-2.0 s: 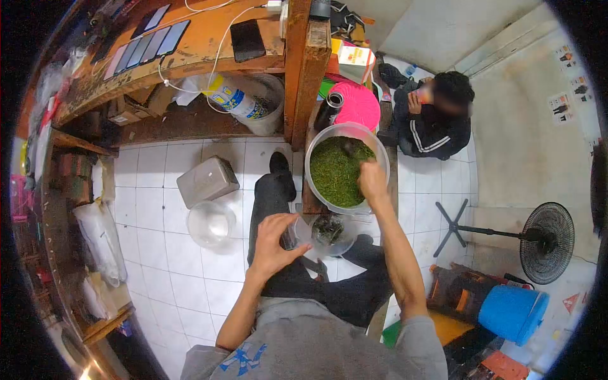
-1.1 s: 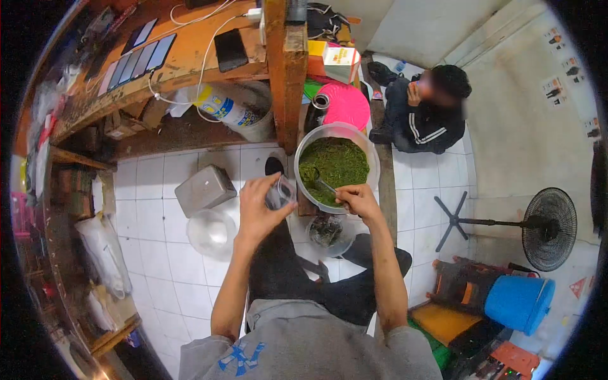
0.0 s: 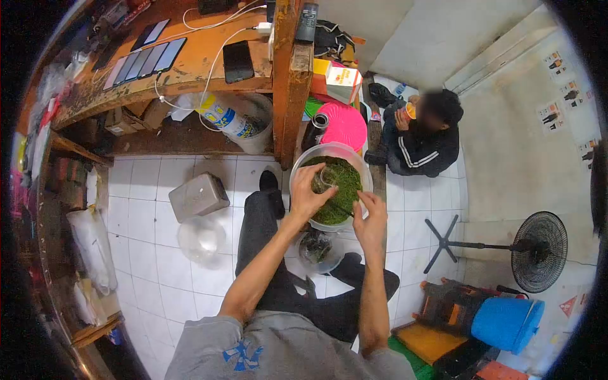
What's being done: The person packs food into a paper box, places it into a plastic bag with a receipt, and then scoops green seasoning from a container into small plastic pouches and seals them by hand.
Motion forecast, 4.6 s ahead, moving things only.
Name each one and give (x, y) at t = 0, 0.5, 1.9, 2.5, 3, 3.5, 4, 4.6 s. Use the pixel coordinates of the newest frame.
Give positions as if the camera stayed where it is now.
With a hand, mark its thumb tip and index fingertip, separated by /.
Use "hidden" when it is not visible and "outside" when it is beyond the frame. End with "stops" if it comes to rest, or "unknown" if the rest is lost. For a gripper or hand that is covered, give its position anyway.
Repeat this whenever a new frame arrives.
small clear plastic pouch: (325, 179) (342, 191) hidden hidden hidden hidden hidden hidden
small clear plastic pouch: hidden hidden hidden hidden (363, 257) (343, 265) (342, 263) (340, 257)
left hand: (335, 190)/(327, 167) (341, 196)/(333, 167) (302, 266)/(299, 253) (314, 269)/(312, 258) (351, 255)/(352, 255) (343, 261)/(342, 263) (342, 263)/(338, 265) (331, 254)/(330, 229)
right hand: (356, 204)/(359, 195) (352, 196)/(352, 191) (351, 225)/(356, 221) (352, 218)/(351, 216) (369, 259)/(366, 258) (347, 268)/(355, 254) (347, 264)/(349, 253) (355, 261)/(357, 254)

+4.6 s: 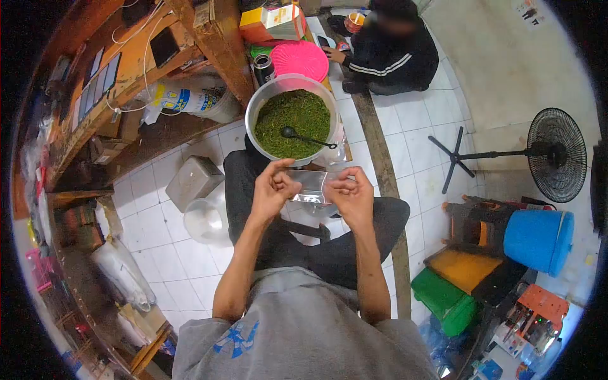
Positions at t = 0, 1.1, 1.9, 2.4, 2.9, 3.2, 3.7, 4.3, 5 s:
small black spoon: (305, 139) (289, 125) (307, 128) (317, 115) (310, 120) (306, 123) (300, 128) stops
small clear plastic pouch: (310, 187) (238, 171) (248, 126) (280, 114) (281, 110) (286, 129) (307, 176) hidden hidden
left hand: (299, 186)/(292, 160) (248, 184)/(231, 159) (257, 133)/(243, 111) (288, 120)/(275, 102) (286, 120)/(258, 90) (284, 114)/(286, 113) (309, 165)/(309, 167) (302, 196)/(291, 180) (305, 200)/(299, 187)
right hand: (328, 188)/(328, 179) (298, 130)/(294, 127) (313, 134)/(311, 132) (326, 128)/(322, 118) (292, 111)/(292, 106) (297, 122)/(296, 112) (315, 171)/(320, 156) (333, 154)/(336, 151) (337, 146)/(335, 144)

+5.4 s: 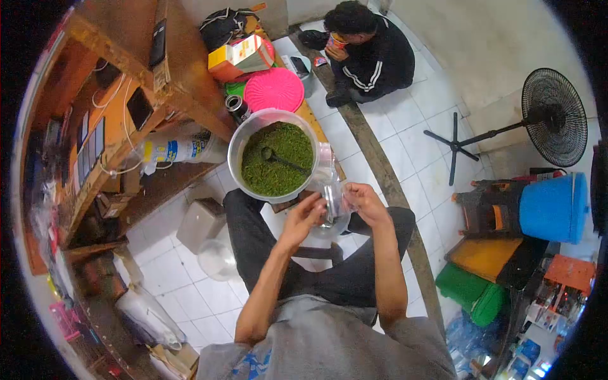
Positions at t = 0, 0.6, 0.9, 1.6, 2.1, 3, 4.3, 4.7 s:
small black spoon: (283, 161) (283, 161) (283, 161) (283, 161) (283, 161) (272, 178) (275, 176) (289, 152)
small clear plastic pouch: (333, 199) (308, 216) (308, 216) (298, 212) (278, 216) (216, 215) (217, 200) (256, 154)
left hand: (318, 206)/(321, 204) (309, 216)/(311, 217) (308, 216)/(310, 218) (288, 216)/(277, 191) (286, 230)/(273, 205) (229, 222)/(207, 205) (232, 203)/(212, 186) (266, 161)/(249, 145)
right hand: (345, 191)/(342, 193) (311, 222)/(317, 206) (314, 210)/(312, 198) (315, 214)/(313, 199) (285, 198)/(285, 188) (273, 182)/(272, 178) (282, 178)/(282, 176) (294, 166)/(292, 157)

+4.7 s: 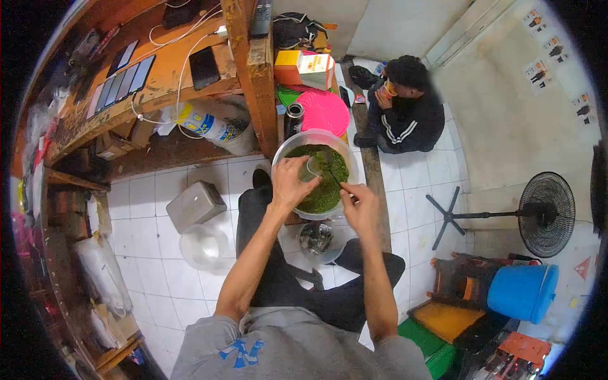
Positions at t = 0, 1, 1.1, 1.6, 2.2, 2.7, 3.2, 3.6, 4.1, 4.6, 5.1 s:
small black spoon: (334, 178) hidden hidden (325, 194) stops
small clear plastic pouch: (311, 169) (317, 190) (324, 196) (337, 248) hidden hidden hidden hidden hidden hidden hidden
small clear plastic pouch: hidden hidden hidden hidden hidden (359, 210) (343, 243) (328, 244) (328, 245) (323, 234) (311, 235)
left hand: (317, 179)/(307, 158) (315, 179)/(317, 171) (320, 183)/(321, 181) (331, 245)/(330, 239) (305, 254)/(297, 240) (346, 236)/(344, 225) (338, 238)/(339, 240) (329, 244)/(329, 247) (325, 246)/(323, 248) (315, 236)/(311, 213) (311, 251)/(311, 224)
right hand: (344, 193)/(344, 185) (329, 187)/(330, 181) (335, 195)/(338, 187) (342, 250)/(344, 243) (344, 198)/(345, 199) (374, 211)/(370, 213) (351, 247)/(357, 238) (332, 255)/(335, 244) (334, 248)/(332, 247) (337, 243)/(338, 236) (326, 217)/(329, 210)

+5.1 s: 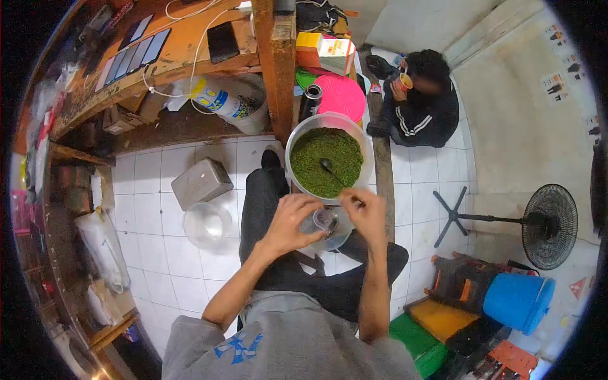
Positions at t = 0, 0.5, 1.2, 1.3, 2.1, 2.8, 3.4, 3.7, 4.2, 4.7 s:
small black spoon: (337, 178) (329, 187) (353, 166) (351, 162) (341, 168) (334, 172) stops
small clear plastic pouch: (323, 219) (274, 201) (327, 155) (332, 154) (334, 157) (343, 222) hidden hidden hidden hidden
small clear plastic pouch: hidden hidden hidden hidden hidden hidden hidden (356, 199) (379, 210) (347, 202)
left hand: (322, 236)/(324, 208) (283, 212)/(273, 185) (333, 166)/(324, 142) (336, 166)/(327, 142) (329, 155)/(321, 136) (342, 207)/(339, 209) (309, 239)/(306, 225) (319, 239)/(320, 230) (375, 210)/(374, 213) (349, 203)/(346, 207)
right hand: (340, 202)/(343, 195) (339, 197)/(341, 196) (362, 182)/(363, 172) (365, 185)/(365, 174) (344, 159)/(345, 154) (353, 216)/(358, 207) (358, 190)/(363, 189) (366, 189)/(367, 189) (391, 207)/(389, 210) (355, 215)/(358, 201)

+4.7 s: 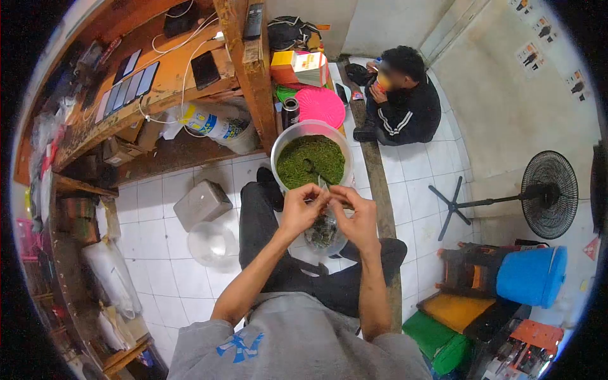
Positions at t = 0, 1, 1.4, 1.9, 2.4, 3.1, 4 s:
small black spoon: (312, 168) (312, 168) (312, 168) (310, 170) (313, 180) (326, 158) hidden
small clear plastic pouch: (324, 193) (315, 190) (308, 204) (275, 199) (258, 196) (293, 154) (305, 151)
left hand: (328, 193)/(326, 198) (306, 185)/(302, 167) (311, 209)/(306, 174) (283, 210)/(273, 184) (265, 206)/(254, 182) (299, 164)/(289, 143) (306, 160)/(289, 135)
right hand: (332, 202)/(333, 189) (332, 189)/(336, 174) (325, 205)/(321, 195) (319, 176)/(322, 174) (323, 184)/(325, 183) (332, 166)/(333, 162) (313, 155)/(313, 150)

